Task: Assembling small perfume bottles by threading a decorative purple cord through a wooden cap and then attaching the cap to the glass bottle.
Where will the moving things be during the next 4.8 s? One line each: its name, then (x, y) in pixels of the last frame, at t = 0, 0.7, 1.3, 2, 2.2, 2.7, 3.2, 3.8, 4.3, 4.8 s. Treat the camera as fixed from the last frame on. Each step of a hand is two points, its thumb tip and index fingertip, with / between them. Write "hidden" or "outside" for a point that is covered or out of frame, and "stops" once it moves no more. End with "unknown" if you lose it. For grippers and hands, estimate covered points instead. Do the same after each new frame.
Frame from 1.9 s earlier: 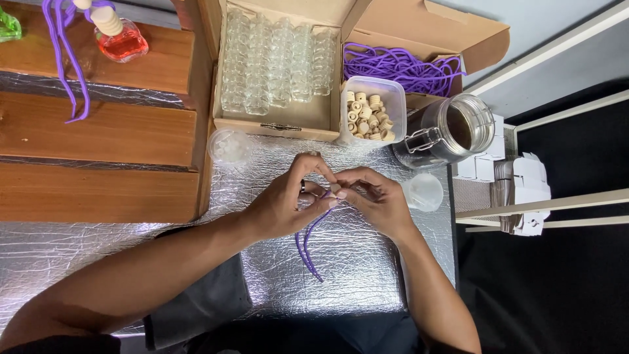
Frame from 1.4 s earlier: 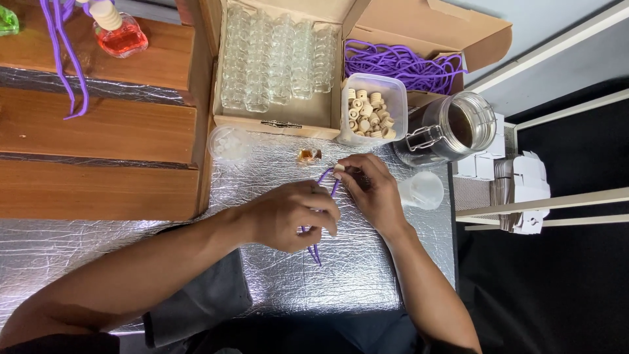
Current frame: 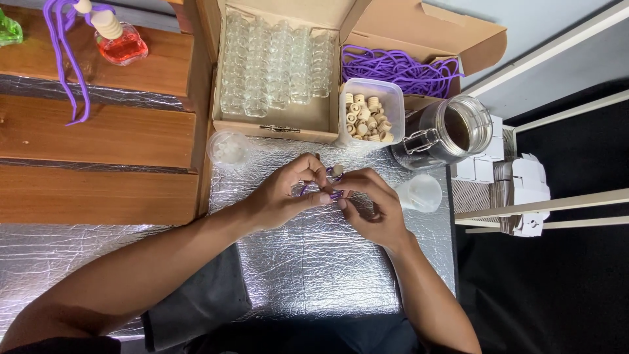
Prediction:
left hand: (327, 199)/(323, 186) (326, 195)/(330, 191) (326, 193)/(331, 192) (323, 193)/(330, 191) (323, 194)/(329, 191) (324, 194)/(330, 192) (323, 194)/(326, 195) (326, 192)/(330, 197) (323, 191)/(326, 197) (319, 191)/(324, 195)
right hand: (341, 196)/(335, 186) (338, 189)/(338, 187) (340, 185)/(337, 177) (345, 178)/(337, 178) (341, 184)/(336, 185) (340, 184)/(335, 184) (334, 188)/(330, 182) (340, 184)/(339, 185) stops

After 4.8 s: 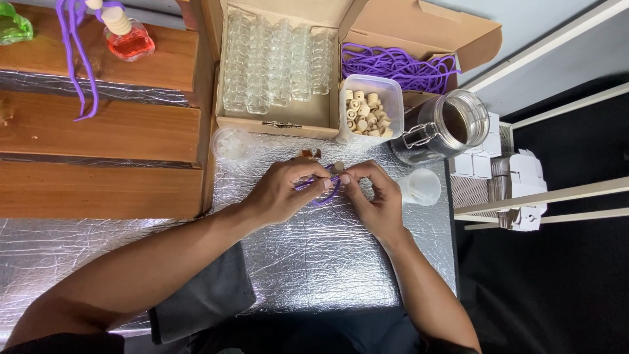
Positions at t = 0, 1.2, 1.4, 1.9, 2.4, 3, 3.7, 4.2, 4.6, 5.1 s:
purple cord: (327, 196) (315, 192) (316, 193) (316, 192) (320, 190) (323, 187) (328, 178) stops
left hand: (321, 184)/(327, 188) (311, 170)/(315, 175) (311, 171)/(314, 176) (310, 170)/(315, 176) (312, 170)/(316, 175) (317, 171)/(322, 174) (314, 164)/(318, 169) (319, 164)/(324, 169) stops
right hand: (344, 176)/(343, 176) (378, 101)/(375, 101) (378, 103)/(370, 104) (380, 103)/(374, 101) (377, 108)/(373, 106) (340, 173)/(343, 166) (347, 164)/(363, 150) (352, 155)/(348, 144) (352, 164)/(350, 155) (352, 159)/(350, 149)

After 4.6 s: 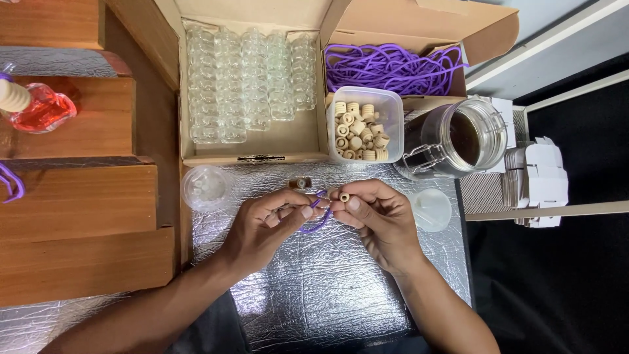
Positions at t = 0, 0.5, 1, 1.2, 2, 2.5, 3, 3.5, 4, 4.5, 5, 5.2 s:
purple cord: (319, 223) (318, 224) (315, 228) (313, 229) (314, 238) (329, 218) (328, 221) (314, 231) (319, 238) (330, 248) (335, 253) (324, 262)
small wooden bead: (344, 197) (343, 195) (320, 205) (317, 208) hidden hidden hidden hidden (314, 226) hidden hidden hidden
left hand: (307, 214)/(313, 217) (309, 212)/(317, 217) (308, 216)/(316, 221) (307, 218)/(314, 224) (311, 220)/(321, 217) (312, 227)/(321, 222) (317, 239)/(304, 274) (319, 242)/(334, 253) (324, 255)/(335, 263) (333, 281)/(338, 292) (339, 301)/(339, 302) (327, 259)/(332, 259)
right hand: (346, 201)/(343, 189) (345, 198)/(342, 184) (323, 213)/(325, 203) (314, 218)/(319, 204) (320, 213)/(320, 216) (351, 197)/(348, 203) (364, 212)/(363, 213) (333, 222)/(338, 242) (319, 218)/(323, 241) (329, 209)/(318, 220) (330, 209)/(330, 217) (317, 214)/(322, 215)

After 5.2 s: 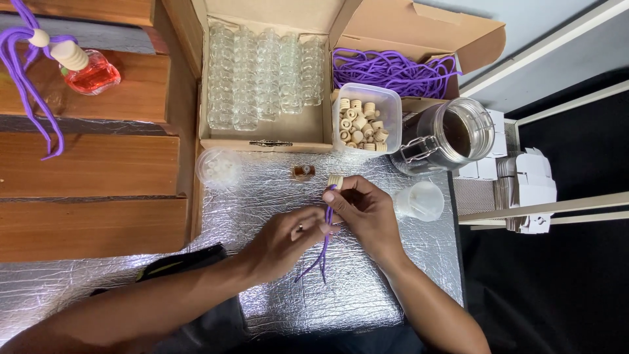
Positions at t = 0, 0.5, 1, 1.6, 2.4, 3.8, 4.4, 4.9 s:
purple cord: (325, 239) (311, 241) (317, 237) (306, 234) (307, 225) (296, 229) (296, 227) (299, 233)
wooden bottle cap: (335, 182) (312, 200) (304, 194) (317, 186) (332, 177) (319, 190) (321, 187) (332, 178)
small wooden bead: hidden hidden (316, 200) (316, 201) (327, 188) hidden hidden hidden
left hand: (329, 233)/(333, 238) (312, 202)/(311, 194) (305, 201)/(307, 181) (311, 198)/(320, 174) (318, 203)/(322, 213) (308, 196)/(312, 190) (308, 193)/(312, 187) (316, 207)/(316, 207)
right hand: (321, 195)/(325, 197) (307, 221)/(316, 201) (309, 208)/(311, 201) (317, 203)/(313, 206) (329, 189)/(324, 194) (312, 200)/(312, 198) (315, 200)/(314, 201) (327, 189)/(323, 196)

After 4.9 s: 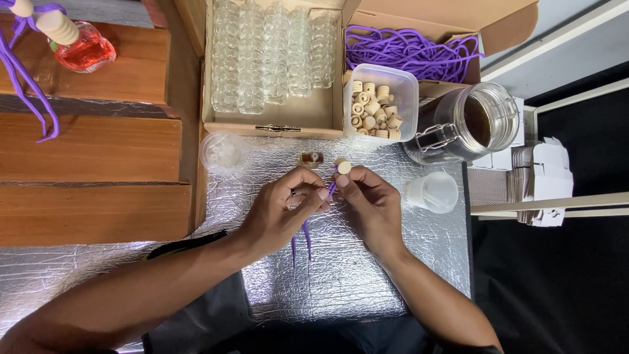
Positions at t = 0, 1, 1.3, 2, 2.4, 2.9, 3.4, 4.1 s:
purple cord: (306, 223) (314, 209) (314, 206) (314, 211) (320, 213) (316, 215) (332, 209) (323, 206)
left hand: (325, 197)/(324, 197) (330, 202)/(329, 204) (329, 200)/(332, 197) (328, 198)/(336, 203) (331, 204)/(339, 208) (331, 203)/(337, 203) (329, 204)/(340, 206) (332, 205)/(335, 207)
right hand: (337, 178)/(332, 185) (347, 172)/(341, 180) (339, 174)/(333, 182) (339, 175)/(332, 177) (344, 173)/(335, 177) (339, 173)/(332, 180) (351, 169)/(341, 175) (348, 169)/(339, 176)

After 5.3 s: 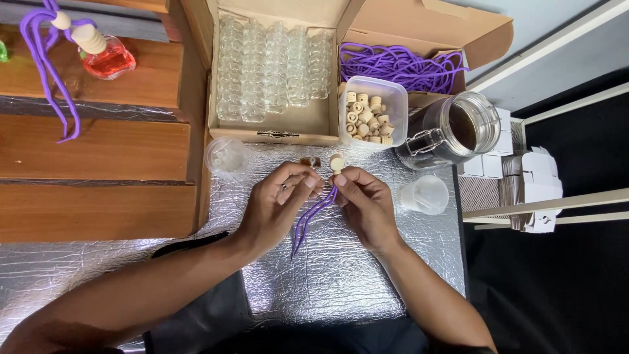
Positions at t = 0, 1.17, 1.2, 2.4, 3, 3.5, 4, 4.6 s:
purple cord: (309, 213) (290, 176) (312, 168) (293, 149) (297, 145) (293, 151) stops
small wooden bead: (336, 172) (331, 171) (330, 170) (328, 167) (335, 157) (332, 160) stops
small glass bottle of amber perfume: (311, 163) (311, 163) (311, 163) hidden (324, 184) (328, 183) stops
left hand: (312, 183)/(319, 180) (304, 185)/(305, 170) (301, 182)/(305, 172) (302, 186)/(315, 160) (314, 190)/(318, 163) (320, 186)/(329, 167) (317, 181)/(326, 176) (322, 189)/(330, 176)
right hand: (339, 176)/(333, 185) (341, 180)/(346, 160) (339, 180)/(346, 160) (335, 181)/(346, 164) (344, 170)/(349, 153) (346, 168)/(346, 152) (341, 169)/(341, 151) (338, 170)/(341, 153)

